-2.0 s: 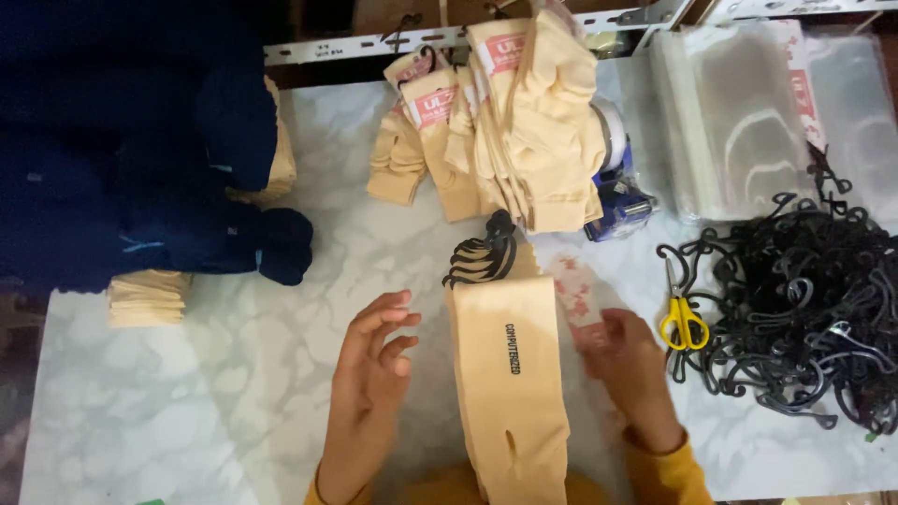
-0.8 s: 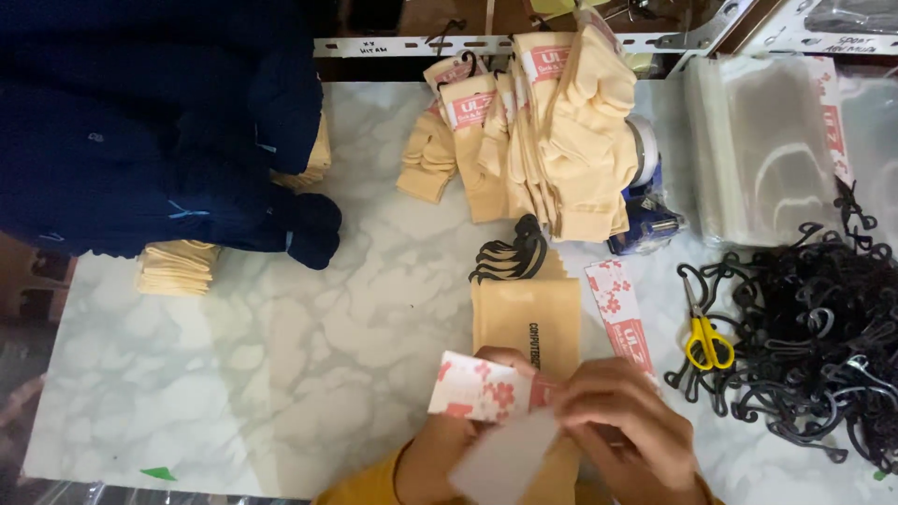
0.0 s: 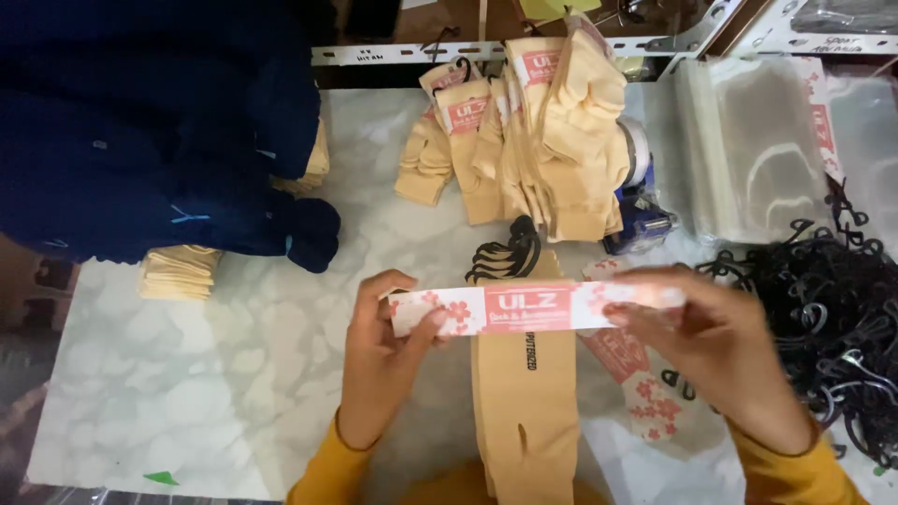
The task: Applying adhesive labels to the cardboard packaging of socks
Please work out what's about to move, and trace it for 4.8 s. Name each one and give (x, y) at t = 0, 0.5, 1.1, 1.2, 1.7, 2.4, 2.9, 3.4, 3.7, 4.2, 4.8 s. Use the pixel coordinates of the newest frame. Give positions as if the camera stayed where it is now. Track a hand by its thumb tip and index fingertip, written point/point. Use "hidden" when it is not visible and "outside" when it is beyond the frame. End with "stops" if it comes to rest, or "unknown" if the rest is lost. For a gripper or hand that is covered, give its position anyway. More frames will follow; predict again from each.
beige sock pair with black hook: (526, 386) (529, 380) (533, 406) (540, 414) (546, 419) (552, 432) (571, 390) (429, 148) stops
beige sock pair with black hook: hidden hidden (522, 322) (522, 322) (522, 322) (522, 322) (522, 322) (522, 322) (522, 322) (530, 379) (541, 415)
pink floral ULZ label: (530, 306) (528, 327) (539, 397) (544, 398) (549, 397) (552, 404) (585, 354) (468, 58) (468, 58) hidden hidden
pink floral ULZ label: (617, 351) (617, 351) (617, 351) (617, 351) (617, 351) (617, 351) (615, 352) (566, 401) (528, 318) (527, 319) (542, 387)
left hand: (439, 321)/(425, 300) (494, 334)/(476, 298) (492, 397)/(521, 393) (491, 403)/(521, 399) (542, 418)/(523, 403) (549, 420)/(532, 404) (568, 353)/(563, 326) (536, 419)/(564, 309) (445, 329)/(424, 313) (495, 325)/(478, 292) (491, 395)/(521, 389)
right hand: (616, 339)/(610, 296) (564, 337)/(578, 292) (613, 421)/(583, 399) (665, 320)/(649, 309) (665, 249)/(662, 246) (572, 397)/(618, 386) (631, 358)/(636, 345) (602, 417)/(603, 396) (615, 349)/(607, 312) (563, 333)/(579, 289) (622, 395)/(598, 372)

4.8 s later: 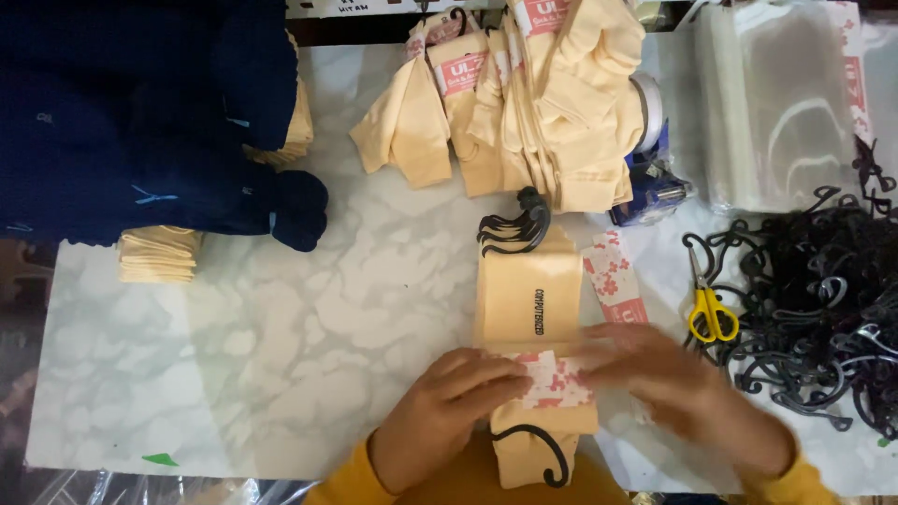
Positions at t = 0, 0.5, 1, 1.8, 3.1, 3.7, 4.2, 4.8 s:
beige sock pair with black hook: (544, 404) (550, 412) (553, 416) (442, 184) (398, 145) stops
beige sock pair with black hook: (530, 297) (530, 297) (530, 297) (530, 297) (532, 357) (545, 395) (537, 404) (545, 406)
pink floral ULZ label: (547, 379) (556, 396) (560, 386) (436, 126) (383, 94) stops
pink floral ULZ label: (623, 311) (623, 311) (623, 311) (619, 337) (531, 301) (542, 357) (533, 380) (543, 378)
left hand: (492, 389)/(524, 382) (546, 407)/(521, 403) (554, 404)/(524, 403) (412, 163)/(354, 91) (495, 308)/(477, 272) (496, 382)/(522, 365) (527, 407)/(525, 374) (538, 409)/(530, 384)
right hand: (630, 380)/(604, 356) (685, 203)/(681, 198) (564, 386)/(573, 347) (641, 354)/(637, 341) (575, 307)/(586, 266) (589, 378)/(565, 369) (570, 403)/(565, 385) (670, 252)/(670, 240)

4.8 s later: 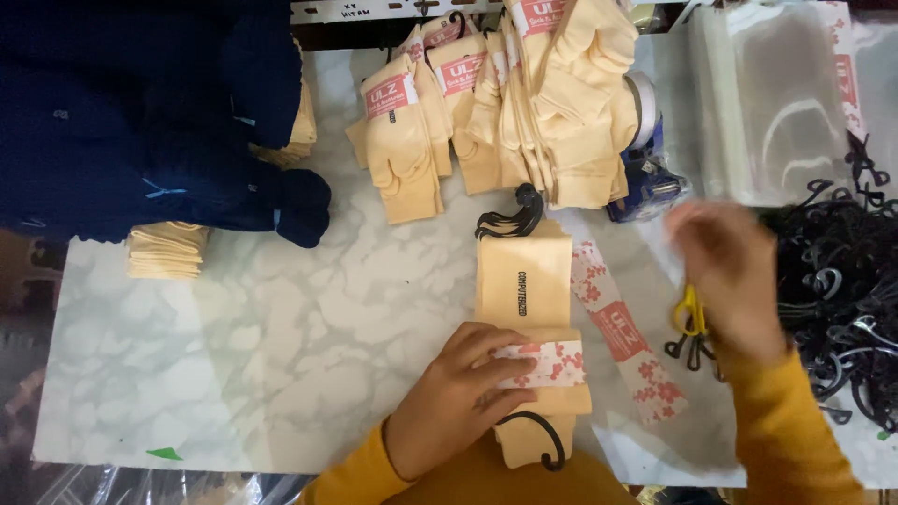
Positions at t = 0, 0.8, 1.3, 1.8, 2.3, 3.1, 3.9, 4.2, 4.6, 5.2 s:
beige sock pair with black hook: (544, 393) (548, 394) (540, 358) (399, 175) (399, 175) (399, 175) (399, 175) (399, 175) (399, 175) hidden
beige sock pair with black hook: (523, 283) (523, 283) (523, 283) (523, 283) (523, 283) (530, 337) (537, 371) (538, 373) (535, 372) (425, 193)
pink floral ULZ label: (542, 365) (548, 364) (536, 313) (374, 134) (374, 134) (374, 134) (374, 134) (374, 134) (374, 134) hidden
pink floral ULZ label: (617, 331) (617, 331) (617, 331) (618, 323) (518, 286) (522, 306) (536, 350) (538, 351) (536, 343) (415, 140)
left hand: (536, 393)/(528, 368) (544, 381)/(521, 381) (520, 333)/(519, 290) (446, 246)/(369, 169) (446, 293)/(433, 277) (485, 303)/(493, 282) (534, 365)/(514, 357) (534, 362)/(512, 357) (527, 356)/(519, 339) (395, 182)/(320, 116)
right hand: (665, 242)/(665, 230) (587, 348)/(587, 322) (607, 352)/(639, 317) (650, 354)/(654, 349) (613, 320)/(617, 273) (584, 305)/(579, 286) (668, 205)/(668, 193) (660, 239)/(650, 235) (592, 330)/(608, 295) (623, 343)/(624, 327)

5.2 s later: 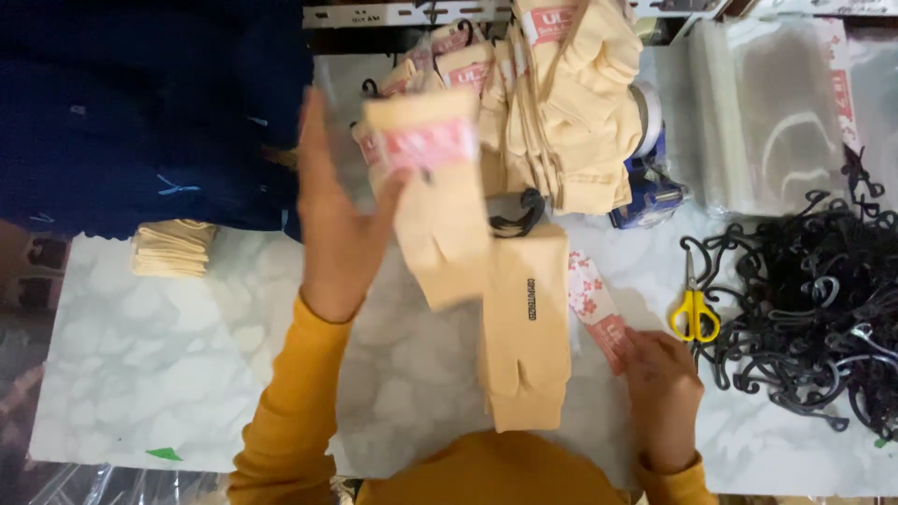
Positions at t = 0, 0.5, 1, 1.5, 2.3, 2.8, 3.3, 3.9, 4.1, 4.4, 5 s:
beige sock pair with black hook: (435, 196) (403, 171) stops
beige sock pair with black hook: (528, 334) (528, 334) (528, 334) (528, 334) (539, 352) (542, 367) (540, 369) (531, 347) (521, 315) (414, 152) (414, 152)
beige sock pair with black hook: hidden hidden hidden hidden (538, 249) (538, 249) (538, 249) (538, 249) (538, 249) (538, 249) (527, 330)
pink floral ULZ label: (428, 144) (376, 119) stops
pink floral ULZ label: (612, 339) (610, 343) (676, 344) (532, 268) (540, 318) (547, 340) (544, 340) (535, 298) (526, 263) (395, 114) (395, 114)
left hand: (410, 184)/(339, 118) (526, 287)/(513, 223) (579, 400)/(583, 266) (465, 275)/(461, 274) (496, 321)/(518, 307) (541, 364)/(525, 342) (539, 357)/(518, 346) (517, 304)/(520, 288) (505, 260)/(501, 250) (433, 211)/(383, 148) (539, 348)/(490, 262)
right hand: (627, 349)/(628, 333) (616, 354)/(631, 338) (667, 364)/(682, 352) (600, 279)/(582, 257) (577, 342)/(570, 318) (674, 179)/(662, 184) (631, 270)/(618, 264) (602, 358)/(631, 333) (613, 357)/(627, 343) (621, 362)/(627, 346) (647, 342)/(646, 333)

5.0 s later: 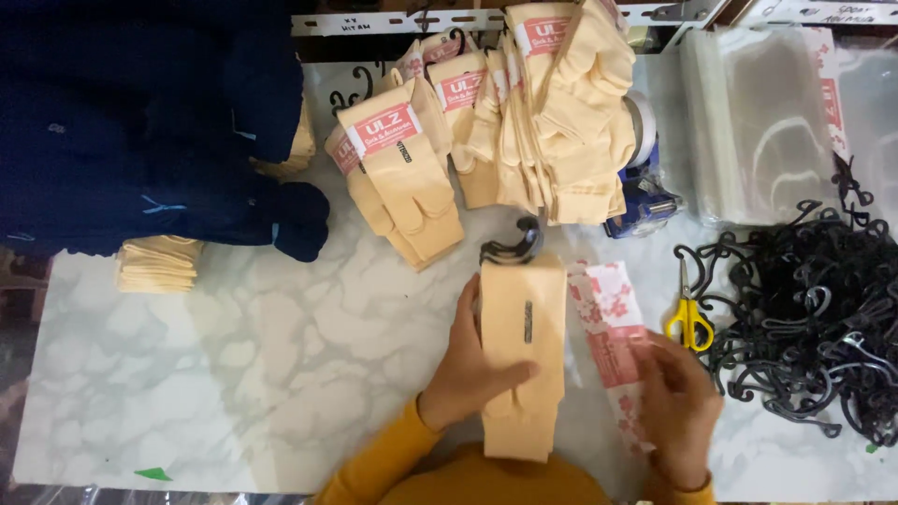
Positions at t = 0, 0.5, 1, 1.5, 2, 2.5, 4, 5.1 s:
beige sock pair with black hook: (523, 353) (542, 345) (542, 345) (542, 345) (542, 345) (536, 372) (538, 406) (420, 187)
pink floral ULZ label: (622, 353) (577, 377) (543, 377) (548, 407) (530, 315) (532, 352) (536, 378) (404, 148)
pink floral ULZ label: hidden hidden (572, 413) (638, 326) (638, 326) (638, 326) (638, 326) (533, 378)
left hand: (535, 364)/(484, 275) (582, 402)/(584, 338) (553, 387)/(559, 391) (508, 390)/(500, 396) (475, 311)/(483, 304) (480, 339)/(497, 320) (533, 393)/(526, 364) (494, 349)/(489, 336)
right hand: (642, 353)/(641, 344) (595, 371)/(605, 348) (583, 377)/(594, 377) (609, 426)/(595, 394) (583, 330)/(573, 309) (580, 350)/(572, 339) (590, 365)/(595, 333) (564, 405)/(563, 357)

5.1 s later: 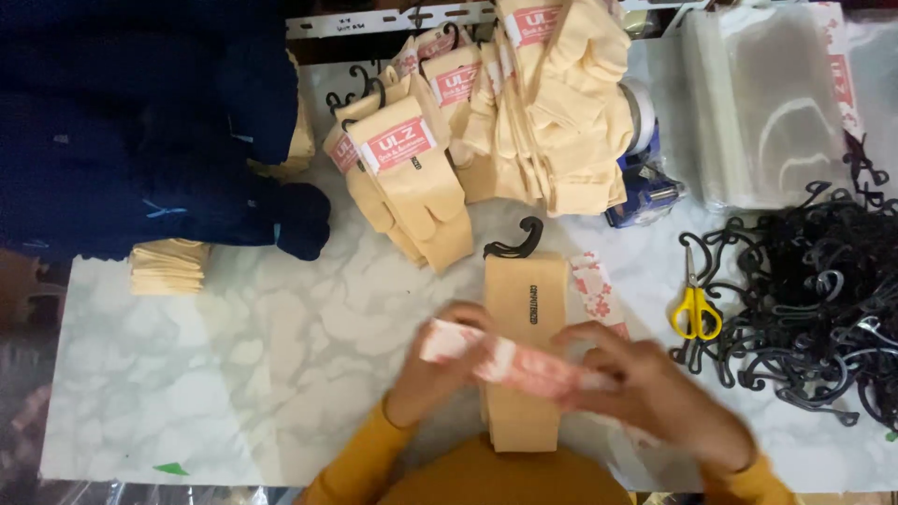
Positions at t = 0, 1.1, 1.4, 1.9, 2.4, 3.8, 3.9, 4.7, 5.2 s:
beige sock pair with black hook: (525, 330) (529, 370) (530, 386) (532, 386) (531, 389) (419, 179) stops
beige sock pair with black hook: hidden (524, 291) (524, 291) (524, 291) (524, 291) (524, 291) (524, 291) (524, 345) (528, 379)
pink floral ULZ label: (530, 370) (524, 339) (532, 358) (534, 360) (533, 361) (397, 141) stops
pink floral ULZ label: (600, 302) (600, 302) (600, 302) (600, 302) (600, 302) (564, 369) (543, 338) (521, 292) (530, 349)
left hand: (492, 343)/(487, 329) (483, 343)/(508, 327) (500, 365)/(513, 360) (534, 376)/(512, 364) (532, 376)/(519, 357) (505, 352)/(506, 320) (475, 318)/(470, 306) (499, 293)/(489, 261) (492, 361)/(518, 355)
right hand: (564, 397)/(562, 348) (576, 359)/(551, 347) (695, 232)/(677, 231) (665, 224)/(666, 221) (554, 355)/(582, 331) (551, 387)/(554, 368) (583, 358)/(579, 332) (559, 310)/(567, 269) (604, 343)/(577, 334)

